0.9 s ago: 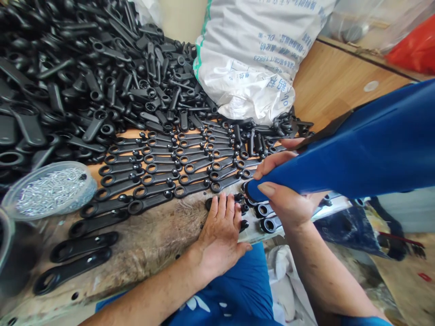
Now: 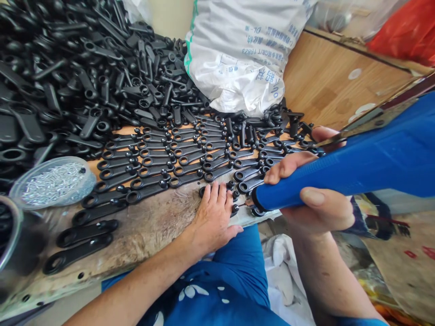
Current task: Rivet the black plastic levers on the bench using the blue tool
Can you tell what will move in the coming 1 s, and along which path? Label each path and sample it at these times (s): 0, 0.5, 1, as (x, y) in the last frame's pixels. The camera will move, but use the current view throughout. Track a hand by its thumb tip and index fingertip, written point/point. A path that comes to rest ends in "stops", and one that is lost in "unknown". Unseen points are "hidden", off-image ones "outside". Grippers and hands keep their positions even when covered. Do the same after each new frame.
blue electric riveting tool: (358, 167) (346, 166) (335, 166)
right hand: (303, 191)/(320, 153) (296, 192)/(310, 165) (283, 191)/(303, 146)

